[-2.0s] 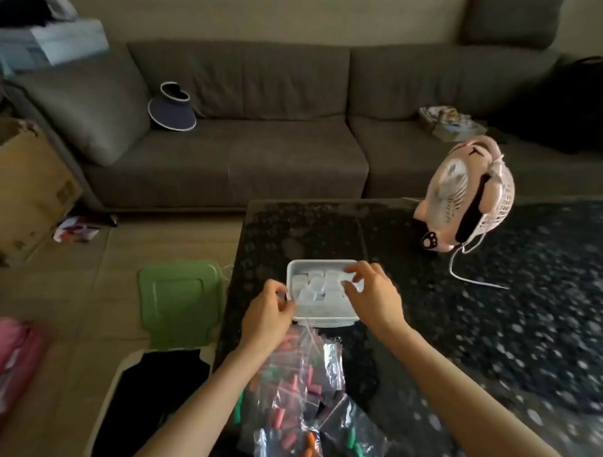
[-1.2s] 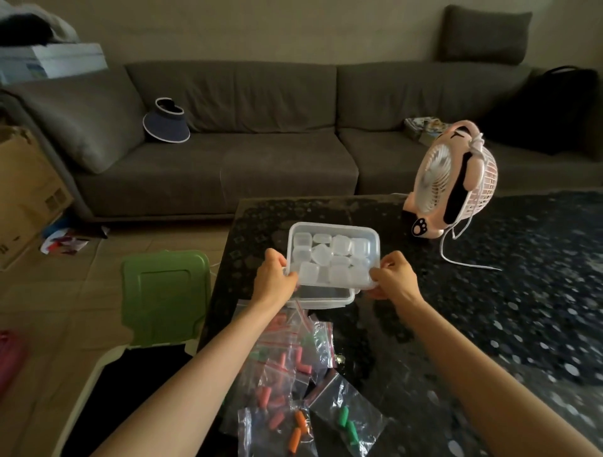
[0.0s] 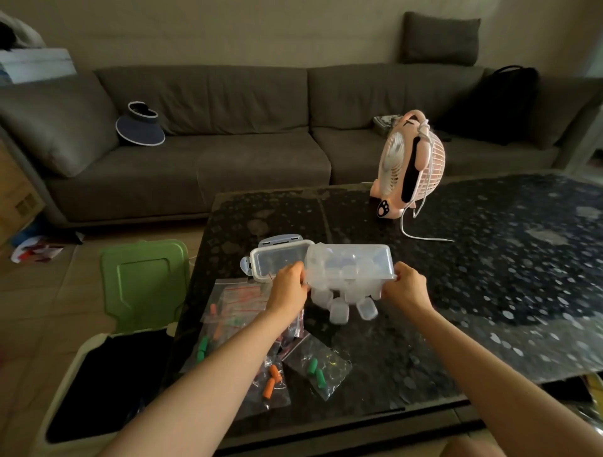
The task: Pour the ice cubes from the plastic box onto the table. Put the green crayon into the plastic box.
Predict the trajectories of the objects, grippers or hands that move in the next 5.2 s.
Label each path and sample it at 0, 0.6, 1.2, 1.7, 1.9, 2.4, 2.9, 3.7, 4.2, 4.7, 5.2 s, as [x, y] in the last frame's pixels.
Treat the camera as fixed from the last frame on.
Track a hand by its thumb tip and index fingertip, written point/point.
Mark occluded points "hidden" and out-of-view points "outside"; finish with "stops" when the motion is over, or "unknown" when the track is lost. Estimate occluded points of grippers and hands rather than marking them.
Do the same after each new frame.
clear rectangular plastic box: [350, 265] [342, 251] [285, 244] [286, 250] stops
small clear zip bag: [318, 366] [318, 366] [318, 366] [318, 366] [318, 366] [318, 366] [320, 366] [284, 328] [270, 328] [270, 330] [287, 327]
green crayon piece: [313, 366] [313, 366] [313, 366] [313, 366] [313, 366] [313, 366] [313, 366] [283, 340] [266, 342] [267, 338] [288, 341]
green crayon piece: [320, 378] [320, 378] [320, 378] [320, 378] [320, 378] [320, 378] [320, 378] [279, 349] [259, 354] [255, 348] [279, 351]
left hand: [307, 283]/[305, 282] [297, 274]/[297, 271] [259, 257]/[248, 243] [264, 263]/[254, 253] [262, 275]/[252, 261] [298, 356]/[285, 325] [292, 358]/[282, 320] [282, 310]/[287, 306] [276, 304]/[268, 308] [283, 302]/[262, 308] [283, 306]/[283, 301]
right hand: [387, 285]/[389, 285] [375, 263]/[380, 261] [320, 260]/[321, 234] [310, 254]/[323, 238] [313, 259]/[319, 244] [310, 336]/[305, 334] [316, 338]/[311, 332] [294, 315]/[295, 305] [283, 307]/[274, 292] [283, 312]/[284, 303] [302, 306]/[293, 301]

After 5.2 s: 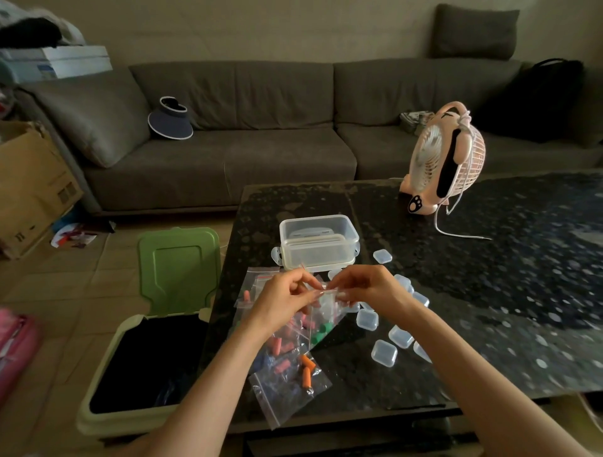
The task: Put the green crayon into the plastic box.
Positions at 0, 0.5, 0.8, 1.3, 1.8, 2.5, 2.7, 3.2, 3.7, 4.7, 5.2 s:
small clear zip bag: [322, 316] [318, 322] [322, 321] [332, 323] [333, 320] [343, 334] [347, 340] [342, 329] [344, 323] [330, 301] [292, 298]
green crayon piece: [326, 328] [311, 336] [319, 333] [335, 329] [341, 330] [352, 351] [356, 356] [349, 345] [360, 326] [337, 323] [337, 323]
green crayon piece: [318, 337] [300, 340] [310, 340] [325, 339] [340, 341] [342, 358] [351, 364] [341, 344] [350, 323] [334, 345] [334, 345]
small translucent cube case: [384, 352] [384, 352] [384, 352] [384, 352] [384, 352] [384, 352] [384, 352] [384, 352] [384, 352] [381, 354] [366, 342]
left hand: [320, 294]/[320, 288] [327, 314]/[325, 306] [328, 308]/[327, 297] [334, 310]/[325, 301] [317, 303]/[319, 293] [338, 310]/[337, 308] [331, 318]/[333, 321] [321, 317]/[326, 315] [324, 325]/[329, 327] [324, 299]/[329, 299] [267, 292]/[265, 289]
right hand: [339, 295]/[330, 290] [338, 287]/[341, 287] [331, 302]/[329, 294] [340, 301]/[338, 302] [339, 304]/[336, 304] [341, 300]/[340, 288] [363, 317]/[358, 307] [361, 363]/[363, 325] [366, 330]/[370, 322] [371, 353]/[377, 331] [356, 352]/[359, 334]

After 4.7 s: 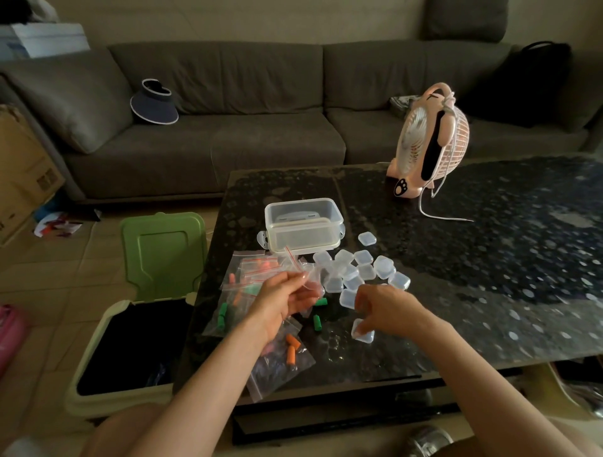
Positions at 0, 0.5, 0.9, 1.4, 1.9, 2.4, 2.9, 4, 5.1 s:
small clear zip bag: [313, 281] [277, 279] hidden hidden hidden hidden hidden hidden hidden
green crayon piece: [320, 302] [320, 302] [320, 303] [319, 303] [319, 303] hidden hidden [318, 272] [307, 279]
green crayon piece: [318, 323] [318, 323] [318, 323] [318, 323] [318, 323] [317, 322] [320, 306] [309, 277] [308, 290]
small translucent cube case: [363, 331] [348, 320] [310, 287] [304, 285] [297, 279] [297, 278] [299, 277] [298, 286] [303, 288]
left hand: [306, 279]/[312, 279] [252, 274]/[249, 271] [327, 310]/[322, 271] [323, 294]/[311, 276] [311, 291]/[291, 269] [310, 288]/[291, 272] [306, 287]/[293, 263] [310, 295]/[292, 273] [313, 297]/[298, 269]
right hand: [352, 330]/[359, 309] [338, 329]/[342, 313] [313, 283]/[314, 278] [304, 280]/[298, 281] [328, 301]/[324, 294] [320, 313]/[312, 306] [326, 308]/[313, 302] [312, 277]/[312, 270] [308, 279]/[307, 272]

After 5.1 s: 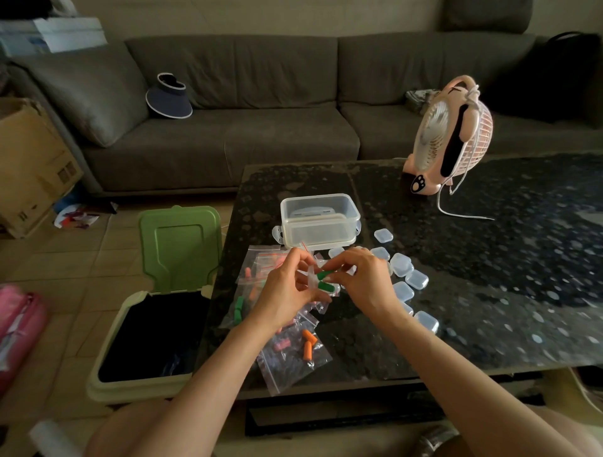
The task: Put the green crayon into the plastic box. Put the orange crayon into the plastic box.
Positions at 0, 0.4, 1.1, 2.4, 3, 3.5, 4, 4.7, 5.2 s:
small clear zip bag: [293, 360] [293, 360] [293, 360] [293, 360] [293, 360] [295, 359] [302, 328] [331, 297] [328, 307]
green crayon piece: [324, 275] [318, 282] [321, 277] [311, 218] stops
green crayon piece: [326, 286] [322, 287] [320, 283] [311, 220] stops
orange crayon piece: [310, 336] [310, 336] [310, 336] [310, 336] [310, 336] [310, 336] [317, 318] [343, 312] [333, 325]
orange crayon piece: [308, 351] [308, 351] [308, 351] [308, 351] [308, 351] [308, 351] [310, 329] [330, 310] [322, 323]
small translucent cube case: [320, 284] [316, 282] [322, 277] [311, 219] stops
left hand: [331, 293]/[316, 265] [328, 289]/[312, 263] [326, 289]/[320, 263] [205, 237]/[204, 241] [159, 309]/[151, 317] [288, 362]/[279, 338] [293, 317]/[284, 299] [319, 284]/[312, 274] [327, 295]/[320, 286]
right hand: [325, 275]/[324, 268] [318, 282]/[321, 275] [326, 285]/[328, 267] [346, 274]/[342, 267] [343, 279]/[343, 264] [347, 284]/[345, 271] [345, 290]/[340, 284] [340, 293]/[340, 292] [338, 300]/[340, 280]

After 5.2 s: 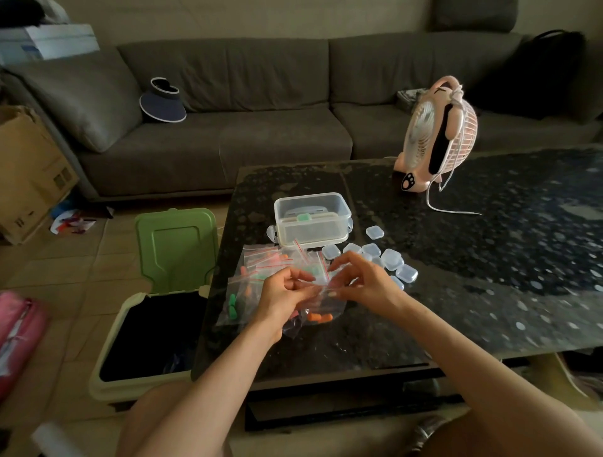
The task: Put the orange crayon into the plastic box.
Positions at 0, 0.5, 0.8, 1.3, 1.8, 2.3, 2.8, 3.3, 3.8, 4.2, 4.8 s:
small clear zip bag: [320, 302] [319, 313] [325, 314] [334, 319] [334, 316] [318, 307] [326, 305] [335, 306] [340, 309] [336, 289] [336, 291]
orange crayon piece: [326, 318] [323, 327] [330, 329] [341, 331] [340, 330] [316, 329] [335, 325] [347, 326] [358, 320] [355, 285] hidden
orange crayon piece: [315, 317] [312, 324] [319, 326] [330, 331] [328, 329] [305, 321] [321, 316] [334, 319] [341, 321] [340, 298] [328, 312]
left hand: [320, 289]/[313, 281] [333, 289]/[322, 282] [327, 293]/[320, 286] [335, 295]/[330, 297] [335, 295]/[325, 298] [326, 281]/[316, 286] [307, 267]/[299, 280] [314, 276]/[313, 286] [318, 280]/[313, 288] [314, 292]/[318, 297] [316, 297]/[323, 301]
right hand: [330, 294]/[331, 275] [333, 298]/[331, 291] [338, 292]/[331, 286] [340, 296]/[342, 292] [334, 295]/[339, 294] [332, 283]/[332, 288] [335, 310]/[325, 300] [342, 305]/[327, 280] [342, 302]/[335, 286] [357, 274]/[347, 274] [361, 279]/[358, 277]

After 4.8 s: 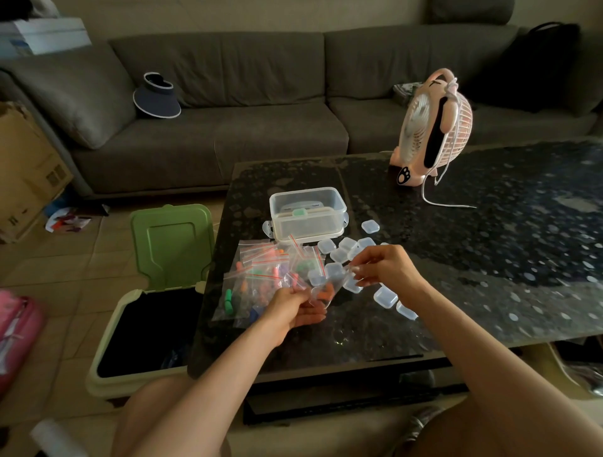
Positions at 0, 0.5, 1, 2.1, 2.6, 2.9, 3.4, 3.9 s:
small clear zip bag: [332, 285] [334, 282] [308, 265] hidden hidden hidden hidden hidden
orange crayon piece: [323, 306] [313, 317] stops
small translucent cube case: hidden hidden [351, 282] [308, 281] [306, 279] [306, 280] [308, 270] [295, 272]
left hand: [311, 291]/[319, 295] [312, 283]/[319, 286] [286, 266]/[282, 262] [326, 294]/[311, 264] [316, 282]/[305, 271] [319, 287]/[307, 273] [317, 284]/[300, 264] [308, 283]/[290, 260]
right hand: [356, 272]/[353, 270] [361, 269]/[348, 261] [349, 285]/[343, 270] [311, 290]/[307, 264] [307, 283]/[304, 267] [307, 284]/[305, 271] [321, 257]/[317, 246] [315, 301]/[322, 293]

